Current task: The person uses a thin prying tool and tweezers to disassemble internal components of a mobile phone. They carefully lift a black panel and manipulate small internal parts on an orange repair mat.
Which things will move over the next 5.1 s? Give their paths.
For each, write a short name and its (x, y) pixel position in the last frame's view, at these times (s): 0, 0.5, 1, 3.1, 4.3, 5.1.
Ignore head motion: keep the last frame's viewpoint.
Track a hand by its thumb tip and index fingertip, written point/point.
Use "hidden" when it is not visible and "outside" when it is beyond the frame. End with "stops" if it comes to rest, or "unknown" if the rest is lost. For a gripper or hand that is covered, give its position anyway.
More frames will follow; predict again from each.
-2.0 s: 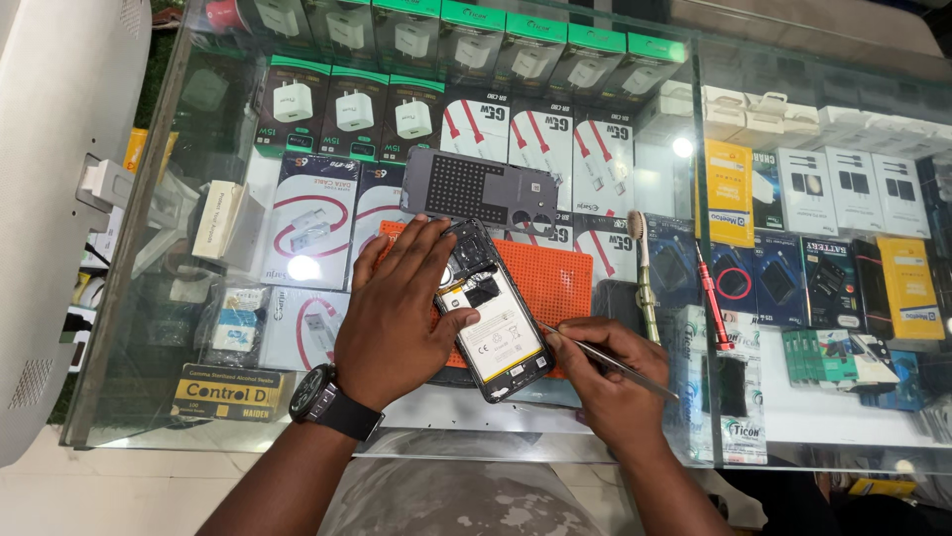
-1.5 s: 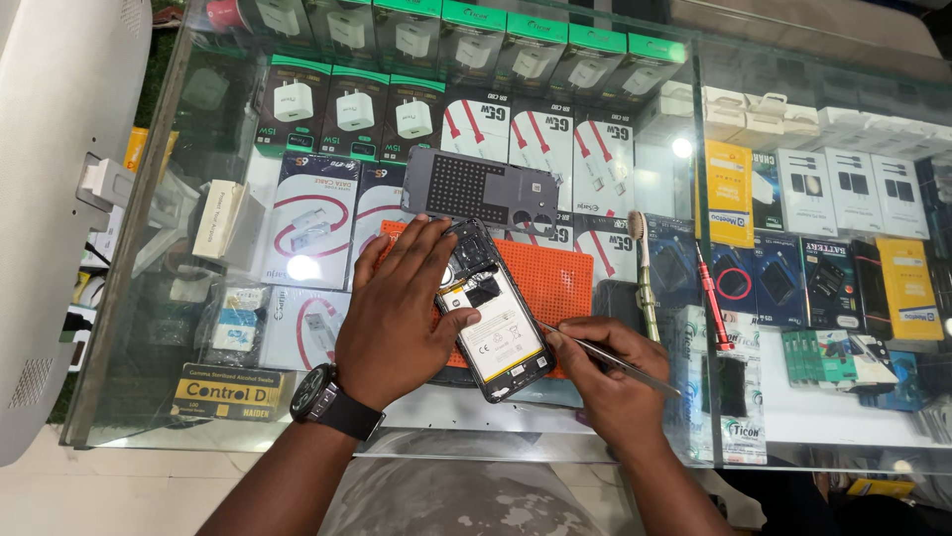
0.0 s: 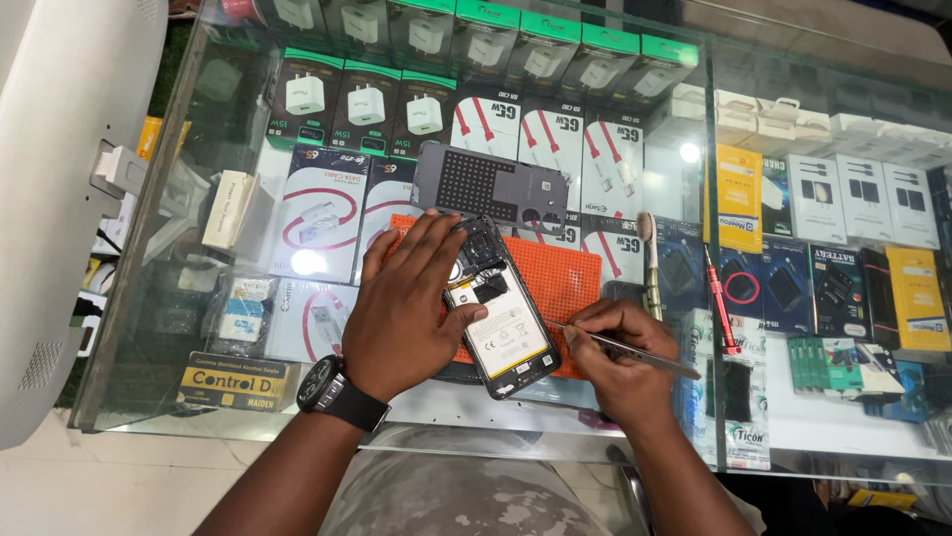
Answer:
thin metal tweezers: (625, 348) (623, 343) (620, 339) (618, 339) (611, 336) (622, 327)
right hand: (575, 333)/(583, 329) (572, 326)/(580, 324) (572, 325)/(578, 320) (569, 322)/(575, 317) (563, 316)/(569, 312) (570, 312)/(576, 310)

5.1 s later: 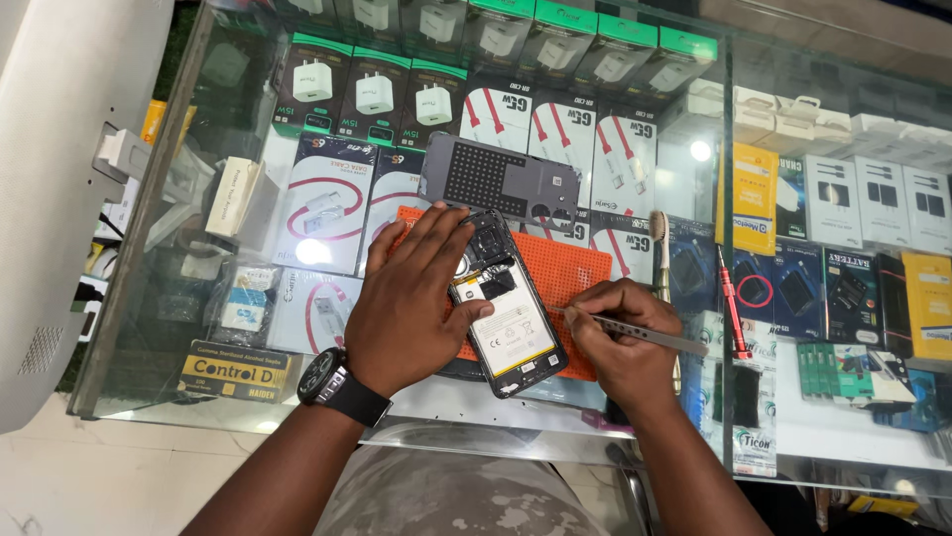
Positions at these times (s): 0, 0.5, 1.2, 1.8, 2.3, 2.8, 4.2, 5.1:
thin metal tweezers: (631, 331) (632, 326) (629, 328) (620, 325) (620, 309) (613, 308) (625, 310) (627, 307)
right hand: (578, 313)/(585, 312) (574, 308)/(583, 307) (569, 309)/(576, 305) (563, 304)/(569, 298) (565, 294)/(569, 290) stops

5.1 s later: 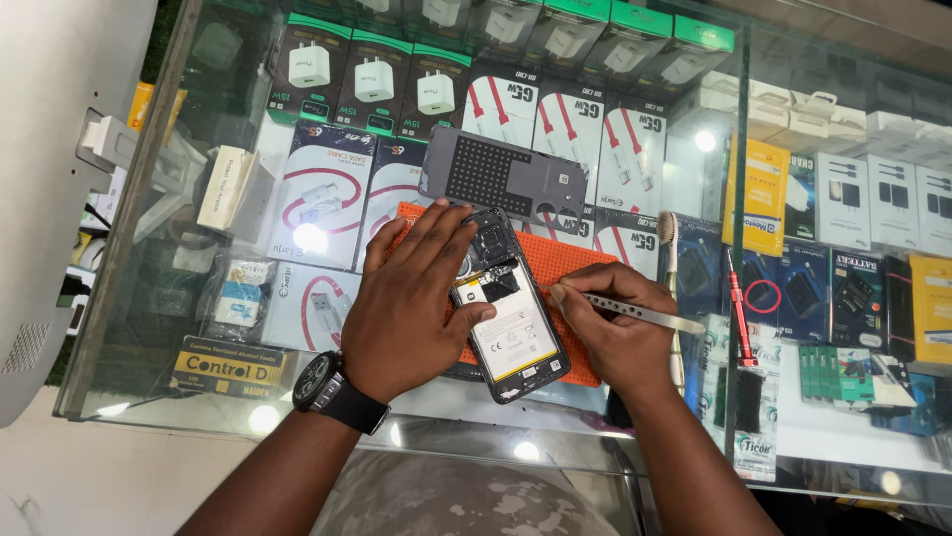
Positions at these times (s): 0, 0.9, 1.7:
thin metal tweezers: (629, 308) (626, 309) (613, 295)

